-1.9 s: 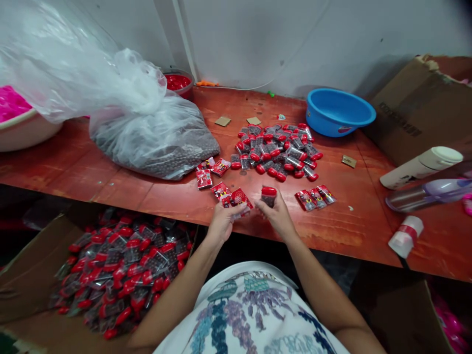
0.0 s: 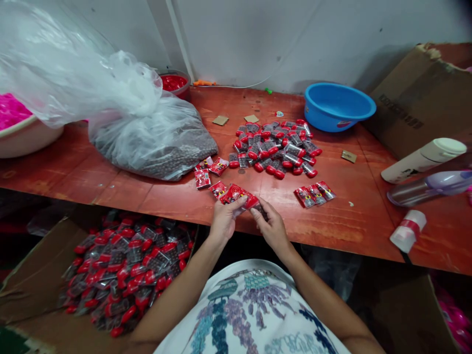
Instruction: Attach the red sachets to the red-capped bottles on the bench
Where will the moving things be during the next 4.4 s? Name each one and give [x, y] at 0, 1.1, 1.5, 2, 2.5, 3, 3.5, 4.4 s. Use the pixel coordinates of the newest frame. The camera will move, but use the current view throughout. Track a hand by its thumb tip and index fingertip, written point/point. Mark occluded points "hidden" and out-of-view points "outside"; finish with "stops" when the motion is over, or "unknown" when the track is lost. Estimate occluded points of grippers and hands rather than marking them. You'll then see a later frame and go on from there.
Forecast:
red-capped bottle: hidden [261, 209] [257, 204] [259, 190] [260, 194] [298, 193] stops
red-capped bottle: hidden hidden hidden hidden hidden hidden [266, 185] [254, 202]
red printed sachets: [237, 197] [240, 197] [240, 194] [242, 183] [246, 190] [242, 196] [233, 191] [237, 184]
left hand: [247, 197]/[240, 194] [253, 204]/[246, 192] [254, 205]/[247, 194] [255, 190]/[246, 184] [257, 196]/[248, 182] [250, 196]/[244, 184] [238, 186]/[237, 184] [246, 182]/[238, 176]

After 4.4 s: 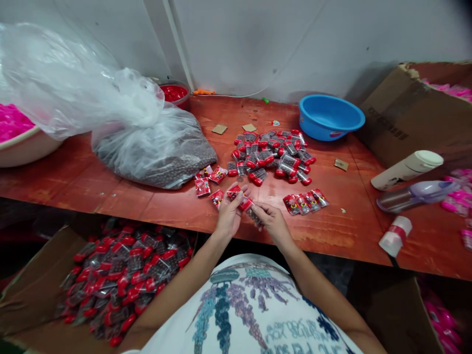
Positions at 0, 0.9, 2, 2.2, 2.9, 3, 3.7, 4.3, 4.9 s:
left hand: [244, 193]/[238, 186] [250, 200]/[243, 195] [249, 203]/[242, 193] [251, 205]/[241, 193] [245, 200]/[238, 196] [246, 201]/[240, 196] [249, 203]/[244, 201] stops
right hand: [253, 207]/[247, 206] [260, 208]/[256, 203] [261, 207]/[255, 203] [258, 210]/[254, 202] [261, 206]/[256, 199] [261, 206]/[256, 199] [263, 204]/[257, 200] [259, 209]/[255, 202] [263, 209]/[257, 204]

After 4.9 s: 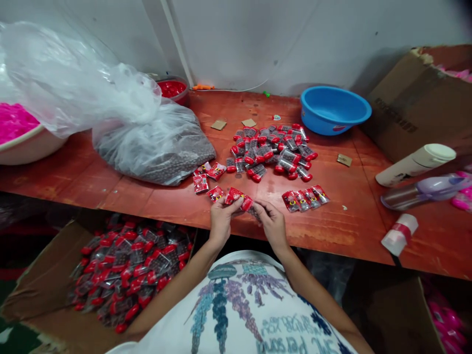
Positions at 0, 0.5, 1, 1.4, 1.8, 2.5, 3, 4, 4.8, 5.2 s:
red-capped bottle: [251, 208] [257, 206] [253, 206] [254, 211] [254, 209] [248, 215] [251, 217] [263, 206] [261, 210] [254, 209]
red printed sachets: [235, 198] [233, 198] [235, 196] [237, 202] [232, 187] [240, 193] [243, 197] [247, 198] [247, 197] [240, 197]
left hand: [242, 199]/[239, 196] [240, 197]/[237, 194] [244, 199]/[241, 194] [248, 207]/[244, 202] [237, 194]/[236, 192] [247, 195]/[245, 192] [250, 199]/[247, 197] [247, 199]/[246, 200] [253, 206]/[249, 198] [251, 202]/[245, 197]
right hand: [258, 206]/[253, 201] [263, 203]/[260, 198] [259, 205]/[257, 199] [258, 210]/[254, 203] [258, 210]/[255, 203] [247, 223]/[247, 199] [248, 223]/[248, 208] [261, 212]/[261, 197] [258, 215]/[265, 205] [256, 217]/[255, 206]

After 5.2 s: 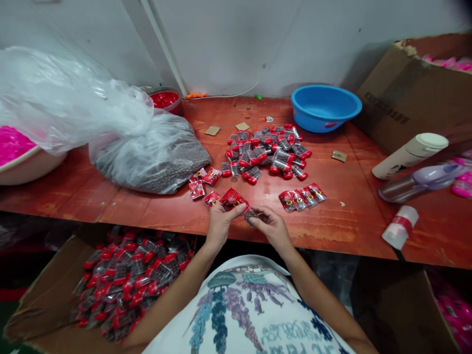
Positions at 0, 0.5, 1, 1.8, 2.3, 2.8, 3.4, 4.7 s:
red-capped bottle: [249, 212] [252, 209] [248, 209] [273, 207] stops
red-capped bottle: hidden hidden hidden hidden [285, 164] [273, 180] [261, 209] [258, 213]
red printed sachets: [234, 201] [236, 202] [237, 204] [272, 206] stops
red printed sachets: [213, 200] [213, 200] [213, 200] [213, 200] [209, 200] [205, 201] [229, 211] [232, 210]
left hand: [244, 205]/[239, 200] [248, 211]/[245, 206] [247, 212]/[242, 197] [215, 200]/[211, 201] unknown
right hand: [251, 220]/[250, 209] [252, 217]/[251, 206] [249, 219]/[255, 202] [279, 212]/[279, 201] [282, 171]/[283, 163] [278, 178]/[277, 175] [254, 213]/[252, 201] [256, 219]/[254, 212]

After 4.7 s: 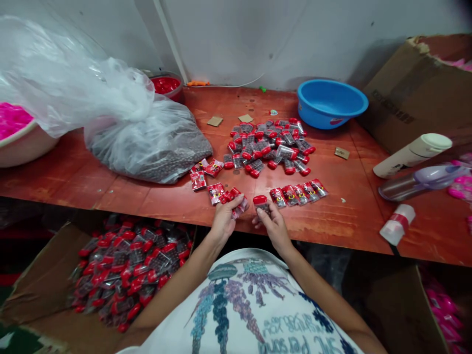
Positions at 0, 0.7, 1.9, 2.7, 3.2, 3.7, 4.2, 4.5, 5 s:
red-capped bottle: [262, 206] [254, 210] [258, 210] [256, 206] [254, 203] [262, 200] [299, 187] stops
red-capped bottle: hidden hidden hidden hidden [251, 171] [251, 171] [251, 171] [251, 171] [245, 190]
red printed sachets: [235, 202] [236, 199] [239, 198] [237, 197] [239, 200] [244, 204] [233, 200] [224, 200] [218, 196]
left hand: [245, 197]/[238, 196] [246, 196]/[238, 195] [253, 209]/[246, 200] [250, 204]/[243, 196] [254, 207]/[247, 199] [257, 206]/[254, 199] [244, 199]/[239, 195] [228, 194]/[225, 191] [226, 192]/[222, 190]
right hand: [259, 211]/[257, 204] [254, 216]/[253, 199] [254, 217]/[255, 210] [259, 212]/[258, 202] [254, 215]/[254, 202] [267, 208]/[269, 203] [248, 202]/[247, 192] [249, 184]/[243, 179] [248, 192]/[244, 188]

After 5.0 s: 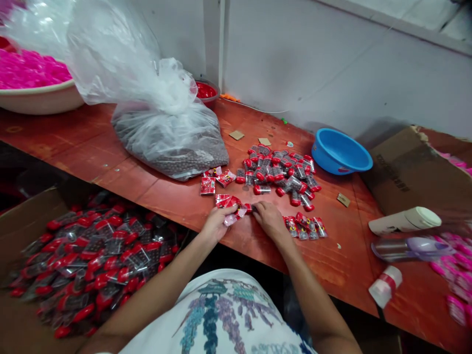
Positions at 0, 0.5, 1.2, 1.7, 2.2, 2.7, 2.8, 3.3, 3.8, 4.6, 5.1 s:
red-capped bottle: [252, 208] [261, 220] [258, 225] [262, 224] [262, 223] [259, 224] [261, 224] [263, 225] [291, 226] [294, 220] [294, 220]
red-capped bottle: [263, 190] [263, 190] [263, 190] [263, 190] [263, 190] [263, 190] [263, 190] [263, 190] [263, 190] [261, 190] [262, 221]
red printed sachets: [232, 207] [238, 209] [244, 205] [244, 209] [246, 211] [247, 214] [249, 216] [252, 219] [252, 222] [236, 215] [237, 214]
left hand: [239, 206]/[235, 203] [247, 208]/[242, 205] [255, 213]/[250, 206] [257, 218]/[252, 212] [258, 221]/[254, 214] [260, 225]/[256, 220] [261, 226]/[257, 220] [264, 229]/[260, 221] [260, 222]/[257, 215] [241, 212]/[237, 205] [240, 207]/[238, 205]
right hand: [256, 211]/[253, 207] [263, 226]/[259, 218] [262, 230]/[257, 221] [266, 229]/[262, 220] [267, 228]/[263, 220] [263, 231]/[261, 219] [264, 231]/[264, 215] [264, 231]/[263, 219] [286, 228]/[288, 219] [264, 197]/[259, 190] [261, 226]/[259, 217]

